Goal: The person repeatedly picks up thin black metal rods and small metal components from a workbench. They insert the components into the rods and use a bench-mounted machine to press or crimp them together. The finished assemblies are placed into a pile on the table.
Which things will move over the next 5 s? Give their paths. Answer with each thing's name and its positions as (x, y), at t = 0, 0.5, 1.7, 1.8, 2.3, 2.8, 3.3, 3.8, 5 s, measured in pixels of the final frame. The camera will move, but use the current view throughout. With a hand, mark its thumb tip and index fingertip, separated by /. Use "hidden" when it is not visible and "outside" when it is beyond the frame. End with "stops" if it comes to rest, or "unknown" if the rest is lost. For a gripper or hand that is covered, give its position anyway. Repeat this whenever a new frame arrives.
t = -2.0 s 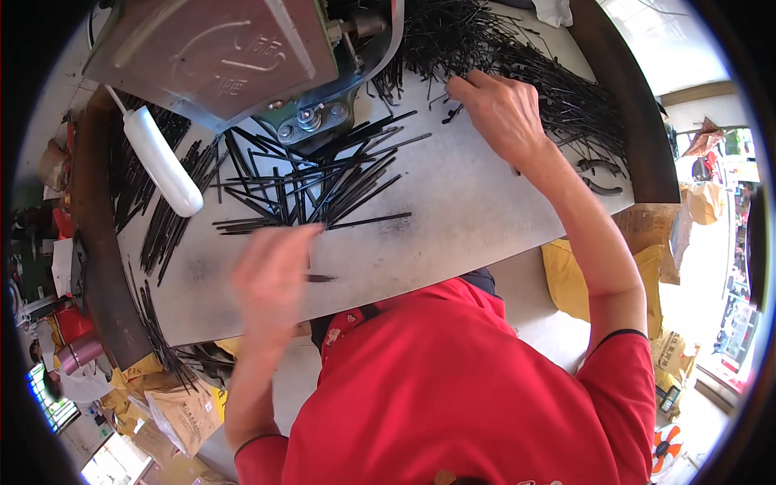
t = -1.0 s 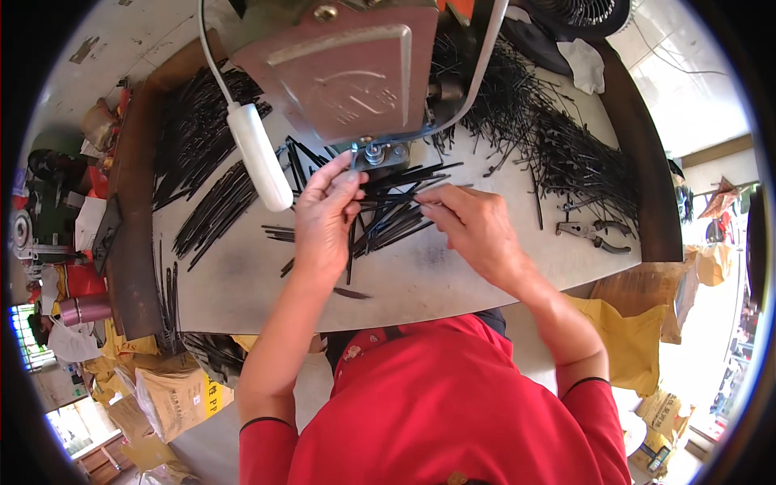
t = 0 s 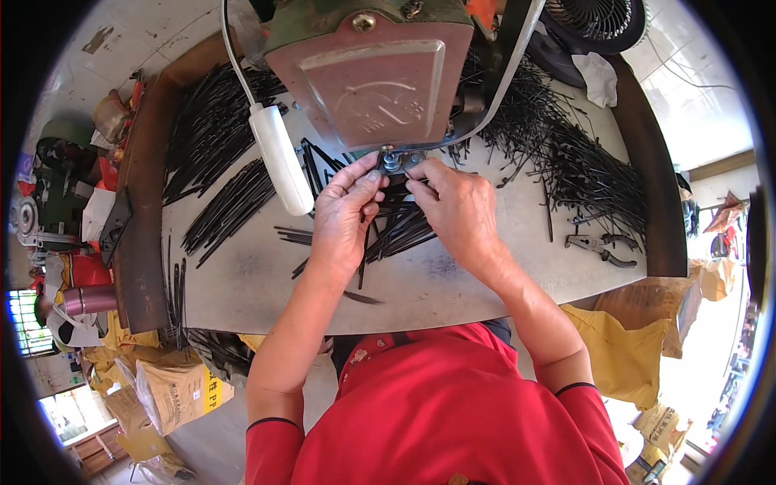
black metal rib assembly: (366, 236) (366, 238) (404, 198) (408, 207) (421, 289) (411, 195) (409, 196) (422, 194) (388, 165)
long black metal rod: hidden hidden hidden hidden (252, 176) (368, 236) (373, 231) (366, 237) hidden
left hand: (376, 175)/(377, 158) (384, 177)/(383, 161) (388, 191)/(384, 190) (391, 196)/(388, 191) (293, 173)/(290, 166) (383, 172)/(384, 162) (384, 170)/(382, 157) (385, 160)/(378, 157) (345, 172)/(335, 165)
right hand: (416, 184)/(421, 175) (416, 187)/(418, 173) (422, 212)/(417, 193) (438, 202)/(430, 181) (434, 296)/(403, 274) (409, 178)/(401, 179) (407, 180)/(400, 180) (405, 171)/(410, 183) (447, 151)/(435, 156)

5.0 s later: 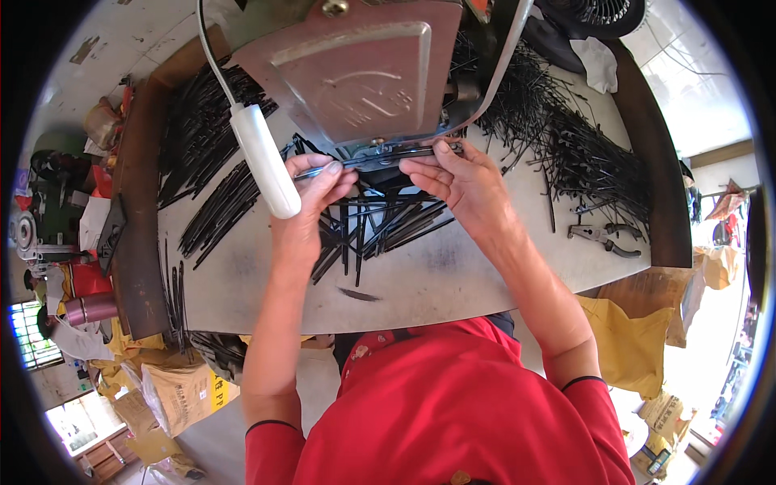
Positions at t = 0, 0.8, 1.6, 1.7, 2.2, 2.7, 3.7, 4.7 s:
black metal rib assembly: (382, 158) (384, 149) (383, 150) (385, 150) (385, 152) (344, 233) (367, 226) (363, 228)
thin black wire rod: hidden hidden hidden hidden hidden (574, 153) (429, 241) (446, 228)
left hand: (337, 167)/(327, 160) (344, 159)/(336, 160) (343, 160)/(335, 162) (344, 157)/(333, 157) (313, 158)/(320, 152) (324, 171)/(331, 169) (381, 159)/(377, 154) (379, 156)/(376, 154)
right hand: (443, 141)/(431, 147) (449, 142)/(432, 142) (449, 144)/(433, 147) (449, 144)/(432, 149) (444, 154)/(440, 164) (567, 176)/(563, 163) (399, 160)/(392, 169) (395, 153)/(387, 159)

